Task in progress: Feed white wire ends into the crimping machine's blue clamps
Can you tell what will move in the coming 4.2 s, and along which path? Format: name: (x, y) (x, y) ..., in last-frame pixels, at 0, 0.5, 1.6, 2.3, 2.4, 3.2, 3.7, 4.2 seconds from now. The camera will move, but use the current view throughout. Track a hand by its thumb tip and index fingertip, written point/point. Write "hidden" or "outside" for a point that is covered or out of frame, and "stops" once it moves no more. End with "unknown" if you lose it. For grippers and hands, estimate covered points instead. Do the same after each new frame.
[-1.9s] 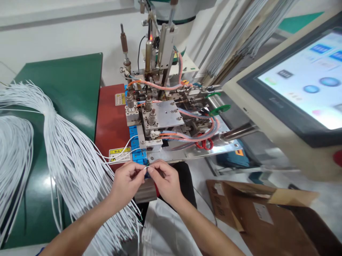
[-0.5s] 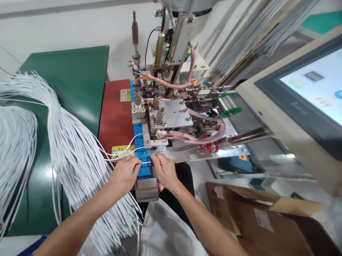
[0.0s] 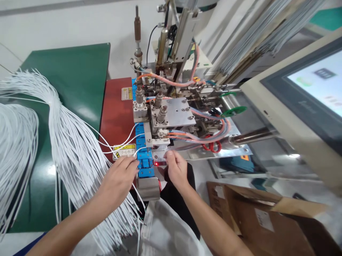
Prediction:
white wire: (136, 190) (150, 176) (152, 166) (152, 169) (152, 166) (146, 163) stops
left hand: (137, 172)/(141, 166) (144, 176)/(146, 175) (153, 166)/(155, 167) (150, 170)/(153, 173) (149, 166)/(151, 169) (142, 164)/(145, 163) (140, 162)/(142, 165) (137, 167)/(141, 167)
right hand: (169, 151)/(164, 160) (176, 168)/(164, 168) (160, 164)/(158, 168) (158, 167)/(157, 173) (157, 165)/(157, 173) (158, 161)/(156, 165) (158, 159)/(157, 164) (156, 155)/(158, 165)

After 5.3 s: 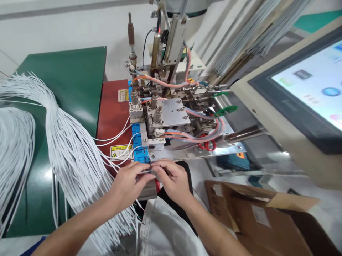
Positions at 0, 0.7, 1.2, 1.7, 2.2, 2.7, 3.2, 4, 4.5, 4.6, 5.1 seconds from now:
left hand: (150, 173)/(152, 170) (148, 168)/(152, 170) (146, 166)/(147, 169) stops
right hand: (156, 166)/(152, 168) (156, 163)/(153, 166) (153, 163)/(151, 165) (152, 160)/(151, 165) (151, 165)/(151, 168) (153, 166)/(152, 169) (151, 164)/(152, 169) (152, 161)/(152, 164) (151, 166)/(151, 170) stops

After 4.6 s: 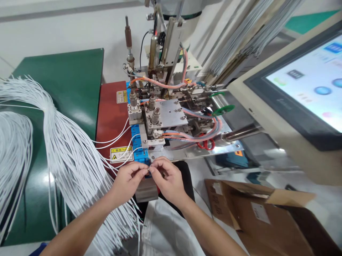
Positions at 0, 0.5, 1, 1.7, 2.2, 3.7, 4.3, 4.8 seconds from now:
right hand: (152, 167)/(152, 171) (151, 166)/(151, 168) (152, 168)/(151, 170) (152, 167)/(153, 171) (155, 165)/(155, 165) (153, 169)/(153, 173) stops

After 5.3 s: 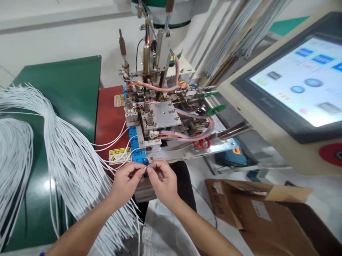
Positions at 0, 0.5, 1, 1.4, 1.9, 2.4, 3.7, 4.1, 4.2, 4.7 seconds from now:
white wire: (145, 168) (144, 168) (144, 171) (143, 166) (143, 165) (141, 163) (140, 163) (129, 153) stops
white wire: hidden hidden hidden hidden hidden hidden hidden (131, 194) (134, 197) (142, 172)
left hand: (144, 169)/(146, 170) (143, 169)/(146, 169) (143, 172)/(146, 175) (141, 167)/(143, 169) (143, 168)/(144, 163) (133, 164)/(138, 164) (131, 166)/(136, 167) (130, 173)/(136, 167) (133, 186)/(135, 185) (139, 174)/(140, 173)
right hand: (150, 168)/(150, 172) (148, 166)/(150, 170) (148, 169)/(148, 172) (147, 166)/(147, 173) (149, 165)/(148, 169) (152, 162)/(151, 166) (150, 157)/(153, 167) (162, 154)/(159, 161) (165, 154)/(162, 162) (160, 163)/(152, 166)

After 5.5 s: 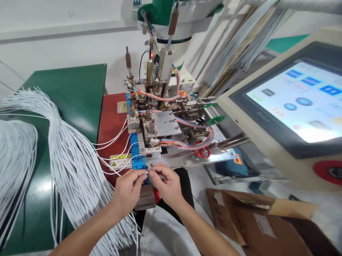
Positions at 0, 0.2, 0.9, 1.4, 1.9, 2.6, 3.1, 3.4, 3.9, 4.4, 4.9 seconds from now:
left hand: (143, 175)/(147, 173) (142, 173)/(146, 174) (143, 176)/(143, 186) (142, 174)/(144, 176) (141, 173)/(142, 175) (141, 175)/(142, 178) (141, 175)/(143, 177) (141, 178)/(142, 183) (142, 175)/(143, 166) (140, 175)/(141, 170) (135, 170)/(138, 172)

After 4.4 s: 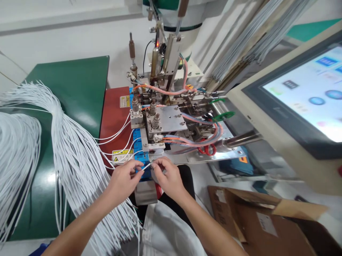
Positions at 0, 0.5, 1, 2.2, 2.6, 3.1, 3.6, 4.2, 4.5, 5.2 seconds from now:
white wire: (145, 167) (143, 166) (143, 166) (137, 157) (133, 156) stops
white wire: hidden hidden hidden hidden (131, 207) (153, 177) (154, 175) (149, 171) stops
left hand: (142, 170)/(143, 166) (137, 166)/(140, 168) (137, 166)/(140, 168) (135, 163)/(138, 158) (131, 199)/(127, 203) (135, 179)/(142, 178) (149, 177)/(152, 166) (147, 173)/(149, 173) (149, 170)/(150, 176) (148, 171)/(150, 172)
right hand: (155, 165)/(153, 169) (155, 165)/(153, 169) (153, 160)/(154, 170) (162, 157)/(161, 168) (166, 162)/(164, 173) (190, 179)/(165, 176) (151, 177)/(153, 183) (155, 170)/(152, 173) (155, 167)/(153, 170) (151, 168)/(150, 171)

